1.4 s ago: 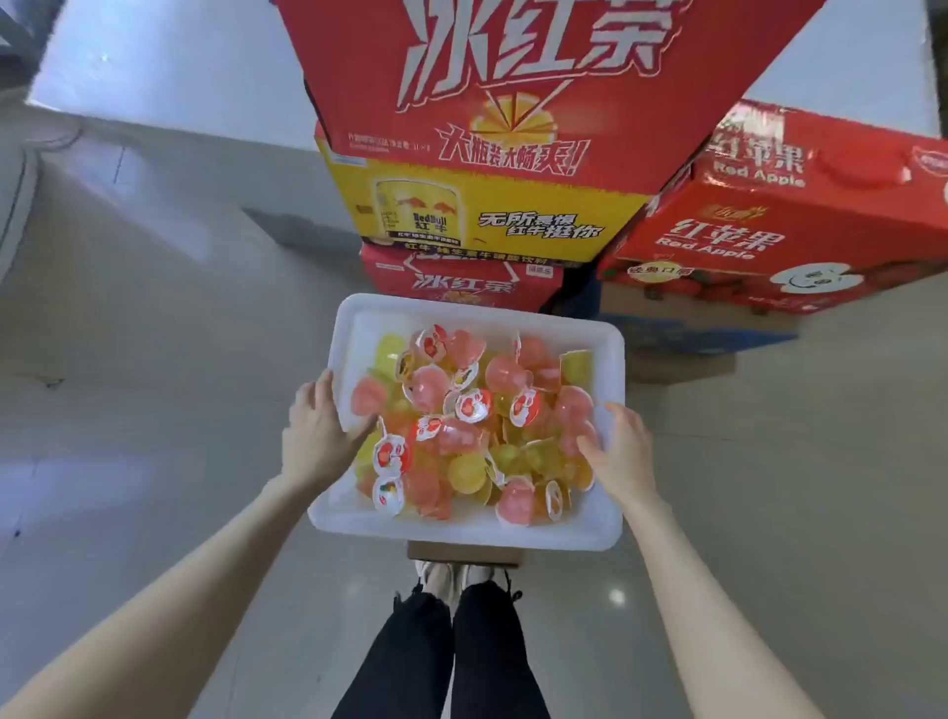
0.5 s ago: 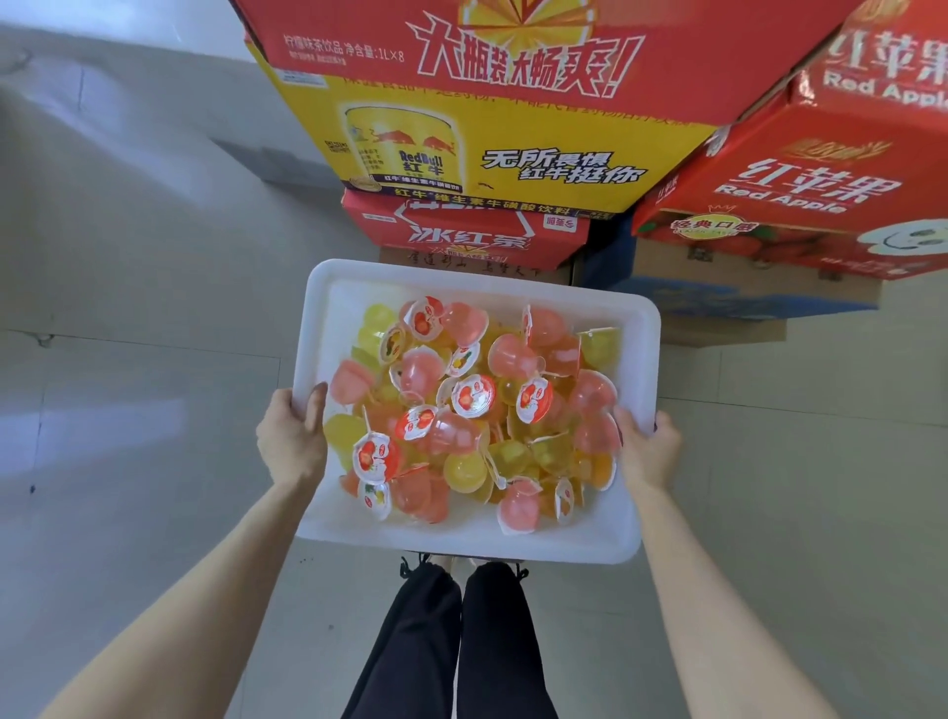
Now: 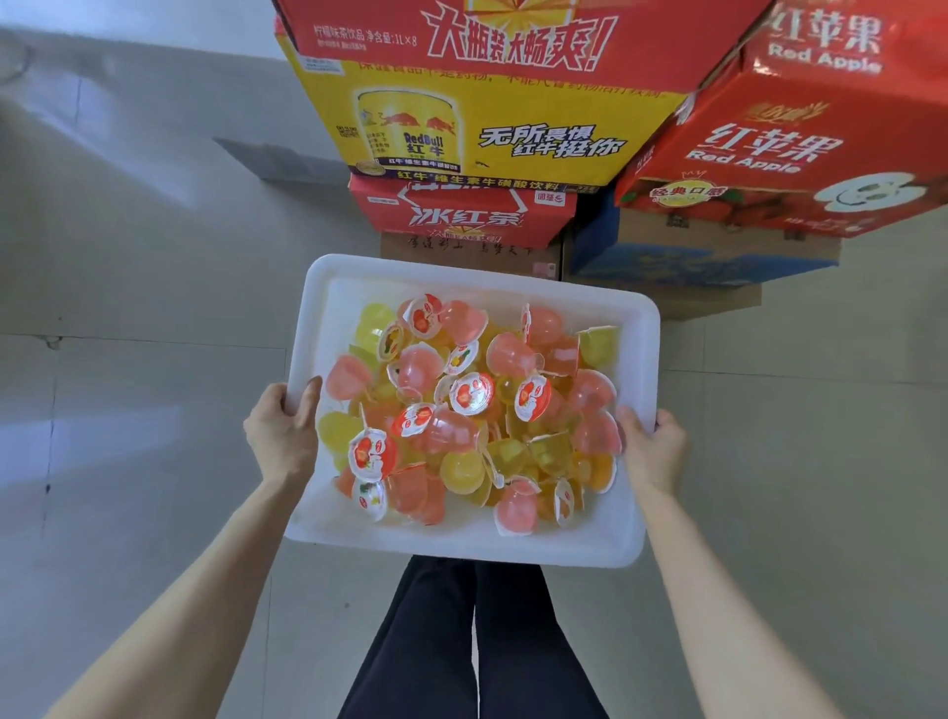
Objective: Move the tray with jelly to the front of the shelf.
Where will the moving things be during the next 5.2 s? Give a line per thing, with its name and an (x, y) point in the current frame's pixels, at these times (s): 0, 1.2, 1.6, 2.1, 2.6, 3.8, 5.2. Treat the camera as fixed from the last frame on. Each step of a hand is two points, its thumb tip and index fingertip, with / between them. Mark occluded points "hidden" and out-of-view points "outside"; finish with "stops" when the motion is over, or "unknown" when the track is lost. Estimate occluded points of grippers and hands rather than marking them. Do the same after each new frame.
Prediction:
white plastic tray of jelly cups: (474, 411) outside outside outside outside outside outside
pink jelly cup: (419, 369) outside outside outside outside outside outside
pink jelly cup: (533, 397) outside outside outside outside outside outside
pink jelly cup: (372, 454) outside outside outside outside outside outside
pink jelly cup: (449, 431) outside outside outside outside outside outside
pink jelly cup: (415, 420) outside outside outside outside outside outside
pink jelly cup: (471, 393) outside outside outside outside outside outside
pink jelly cup: (410, 488) outside outside outside outside outside outside
left hand: (314, 379)/(293, 416) (733, 673)/(678, 679) outside outside outside outside outside
right hand: (621, 407)/(625, 420) outside outside outside outside outside outside

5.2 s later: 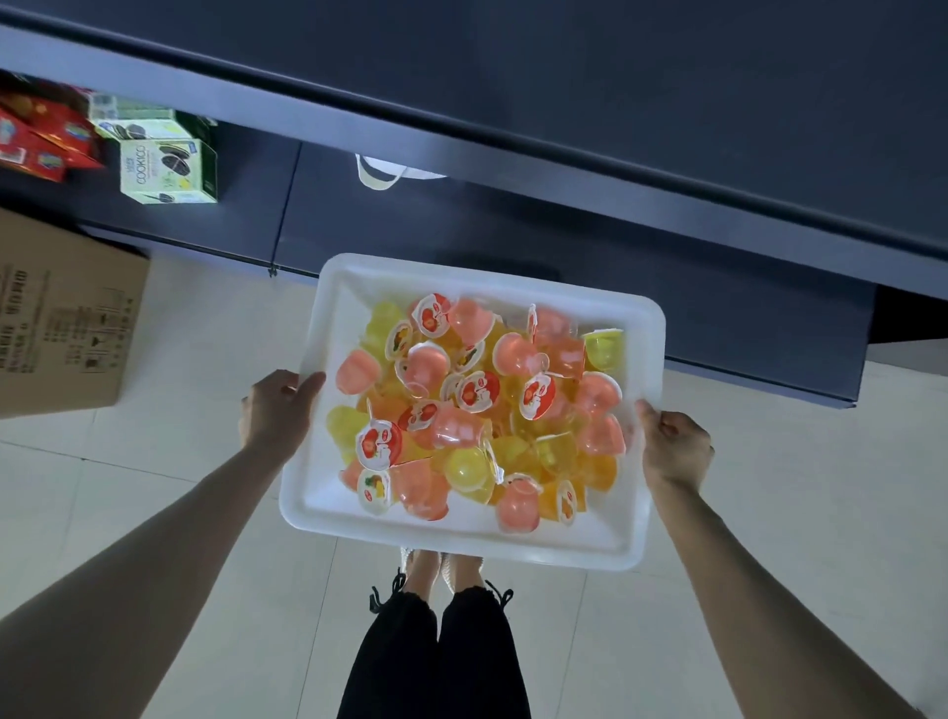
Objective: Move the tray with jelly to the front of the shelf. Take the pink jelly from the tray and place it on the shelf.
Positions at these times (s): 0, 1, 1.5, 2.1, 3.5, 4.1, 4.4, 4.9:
left hand: (317, 370)/(309, 383) (329, 378)/(317, 381) (416, 404)/(408, 377) (448, 371)/(425, 342) unknown
right hand: (644, 398)/(655, 442) (631, 424)/(626, 451) (542, 448)/(556, 404) (522, 429)/(541, 389) unknown

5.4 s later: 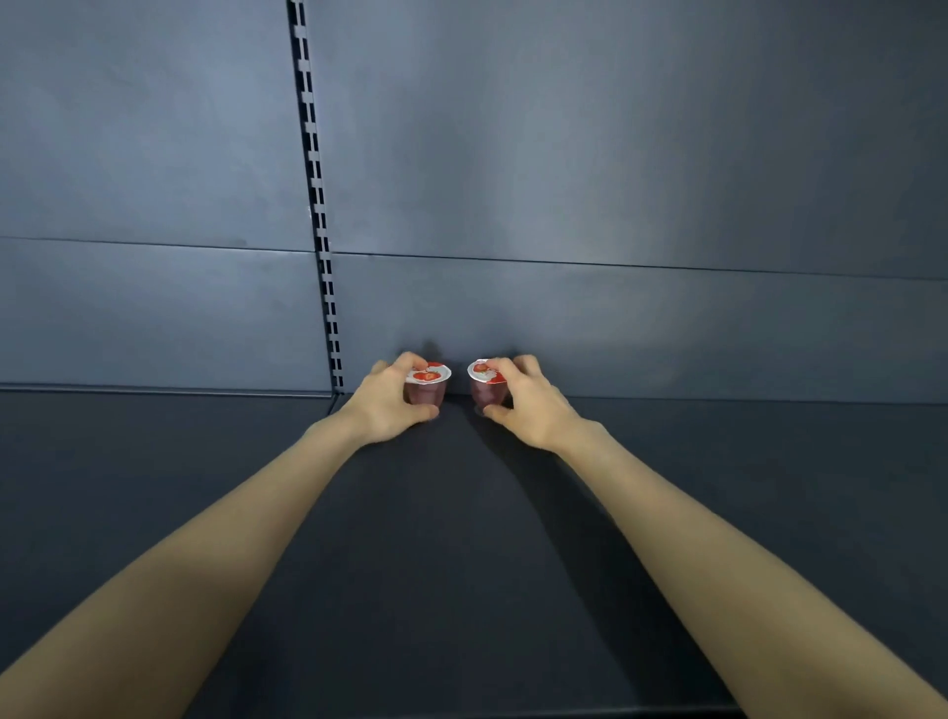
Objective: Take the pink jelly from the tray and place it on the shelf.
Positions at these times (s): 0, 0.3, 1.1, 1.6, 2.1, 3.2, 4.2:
pink jelly cup: outside outside outside outside outside outside (732, 677)
pink jelly cup: outside outside outside outside outside outside (903, 675)
left hand: (435, 413)/(427, 370) (459, 401)/(450, 361) outside outside outside outside (758, 692)/(667, 570)
right hand: (482, 407)/(487, 364) (539, 400)/(538, 365) outside outside outside outside (819, 660)/(811, 572)

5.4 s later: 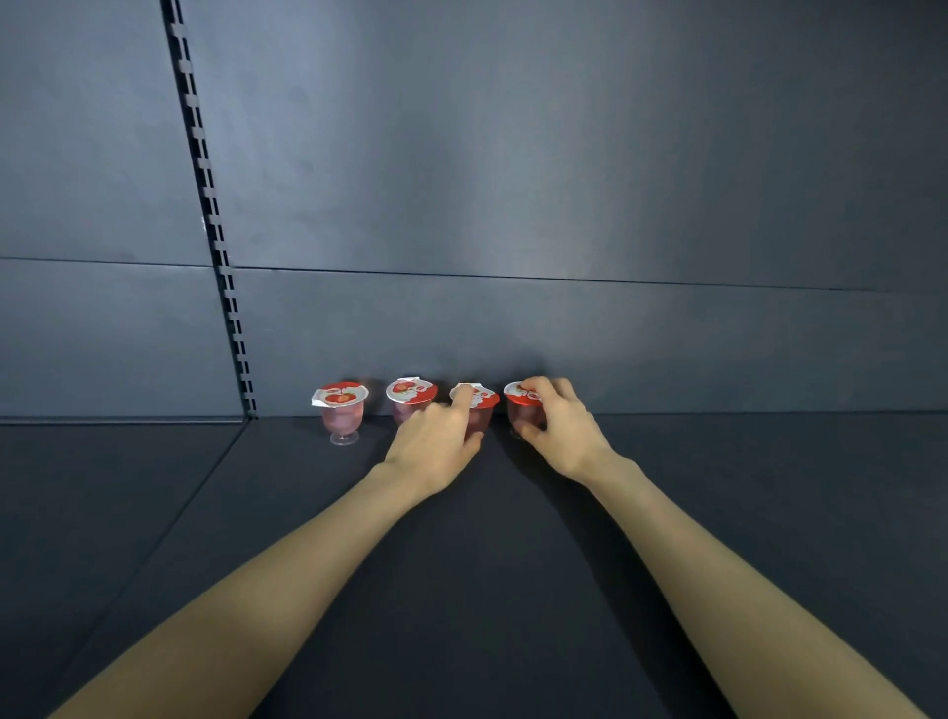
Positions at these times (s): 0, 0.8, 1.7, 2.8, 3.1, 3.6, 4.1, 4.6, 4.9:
left hand: (480, 424)/(467, 386) outside/(631, 594) outside outside outside outside outside outside outside/(881, 526)
right hand: (517, 420)/(518, 384) (794, 671)/(754, 582) outside outside outside outside outside outside outside

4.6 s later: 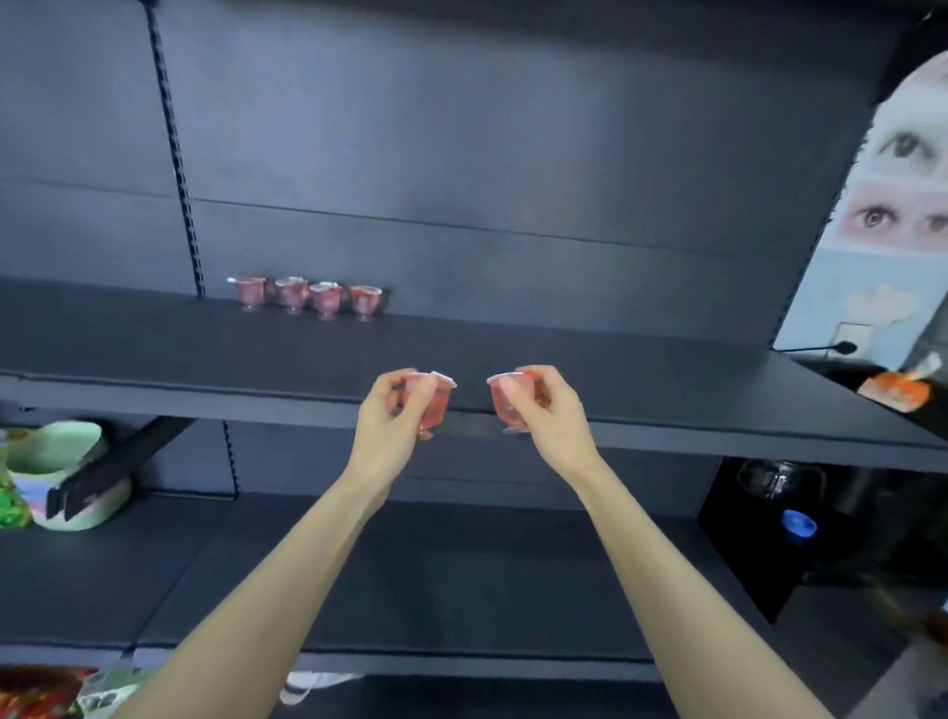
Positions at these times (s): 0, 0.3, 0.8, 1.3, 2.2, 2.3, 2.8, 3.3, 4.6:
pink jelly cup: (427, 400) (432, 318) (415, 298) stops
pink jelly cup: (512, 399) (493, 320) (458, 294) (451, 297) stops
left hand: (429, 371)/(426, 371) (450, 302)/(428, 298) (428, 293)/(404, 281) (425, 298)/(407, 287) (405, 377)/(399, 339) (402, 435)/(395, 394) outside/(320, 693) outside outside
right hand: (504, 375)/(509, 369) (483, 304)/(495, 296) (445, 296)/(456, 284) (439, 300)/(449, 288) (459, 375)/(463, 345) (459, 426)/(462, 390) outside/(405, 664) outside outside

